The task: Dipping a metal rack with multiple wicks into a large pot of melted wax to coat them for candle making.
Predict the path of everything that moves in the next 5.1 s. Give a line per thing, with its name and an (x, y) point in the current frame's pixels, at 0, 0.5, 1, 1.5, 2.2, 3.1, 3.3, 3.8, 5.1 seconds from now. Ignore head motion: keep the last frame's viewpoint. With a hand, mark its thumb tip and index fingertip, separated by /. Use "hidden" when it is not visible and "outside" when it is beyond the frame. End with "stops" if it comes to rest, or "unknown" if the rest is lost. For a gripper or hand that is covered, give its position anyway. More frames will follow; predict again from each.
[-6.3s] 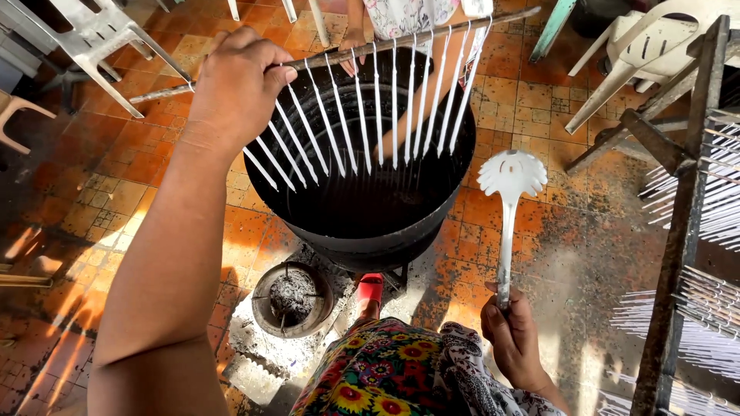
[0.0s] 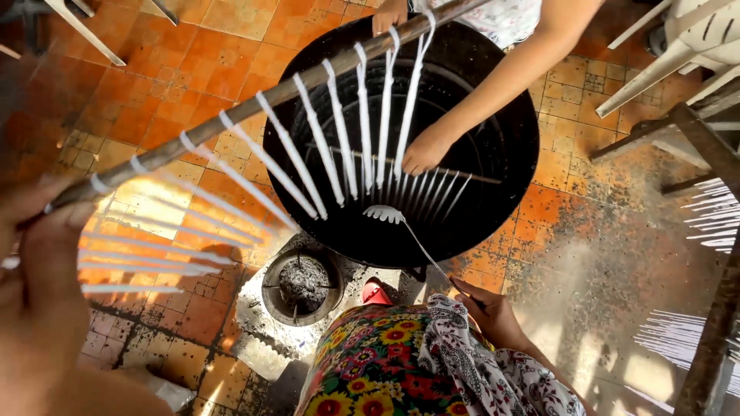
rod with hanging white candle wicks: (249, 156) (316, 107) (357, 63) (398, 115) (401, 180) (403, 180) (396, 168) (408, 125) (448, 96)
wax-coated metal pasta spoon: (414, 238) (419, 236) (494, 260) (604, 279) (592, 276) (599, 291) (604, 287) (631, 283) outside
left hand: (54, 212)/(60, 179) (210, 58)/(194, 38) outside (333, 97)/(331, 86) (368, 178)/(367, 177) (378, 172)/(375, 175) (372, 161)/(370, 161) (361, 109)/(359, 100) (379, 29)/(375, 27)
right hand: (463, 299)/(455, 278) (456, 300)/(452, 279) (521, 347)/(501, 331) (563, 365)/(551, 357) (544, 365)/(535, 350) (527, 369)/(525, 353) (534, 366)/(531, 351) (560, 371)/(554, 351) outside

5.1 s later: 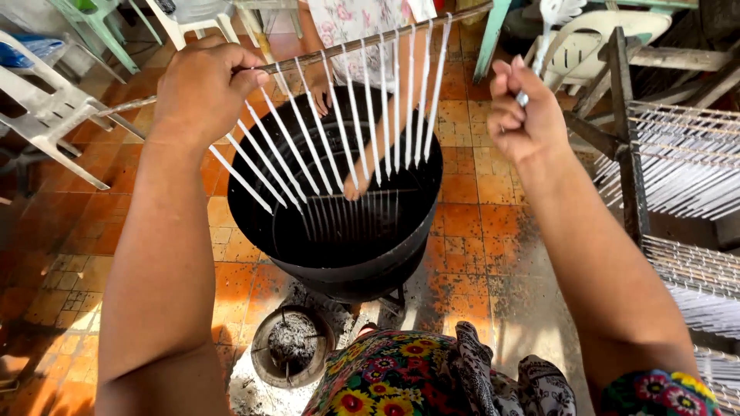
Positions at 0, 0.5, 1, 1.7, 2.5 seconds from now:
rod with hanging white candle wicks: (318, 104) (299, 109) (299, 107) (312, 110) (307, 126)
wax-coated metal pasta spoon: (543, 49) outside outside outside (508, 20)
left hand: (260, 72)/(260, 73) (264, 75)/(262, 74) (275, 79)/(257, 46) (306, 66)/(305, 61) (287, 102)/(287, 87)
right hand: (510, 62)/(499, 68) outside/(475, 13) outside/(479, 8) outside/(484, 12) (488, 20)/(473, 35)

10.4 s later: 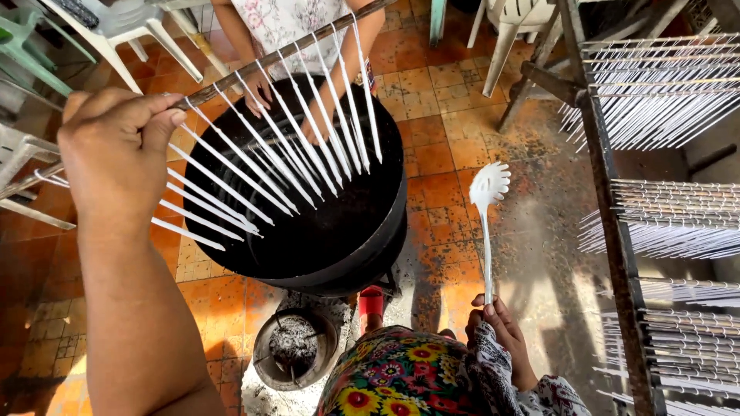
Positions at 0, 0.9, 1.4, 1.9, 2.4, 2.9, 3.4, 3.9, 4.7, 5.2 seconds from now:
rod with hanging white candle wicks: (237, 133) (310, 198) (321, 205) (331, 210) (316, 204) (279, 162) (243, 138) (239, 131) (236, 137) (265, 167)
wax-coated metal pasta spoon: (486, 225) (471, 214) (479, 211) (494, 229) (487, 204) (508, 214) (502, 222) (491, 231) (499, 224) (493, 193)
left hand: (180, 109)/(176, 96) (290, 205)/(291, 201) (308, 204)/(308, 204) (318, 212)/(318, 212) (302, 205)/(303, 205) (255, 157)/(252, 153) (206, 115)/(202, 115) (197, 102)/(195, 95) (189, 104)/(189, 102) (225, 159)/(223, 153)
right hand: (486, 306)/(471, 302) (464, 291)/(461, 285) (454, 285)/(455, 276) (460, 305)/(467, 299) (465, 277)/(462, 274) (494, 296)/(487, 289) (496, 311)/(488, 301) (491, 320)/(483, 312) (500, 297)/(495, 301) (491, 263)/(487, 268)

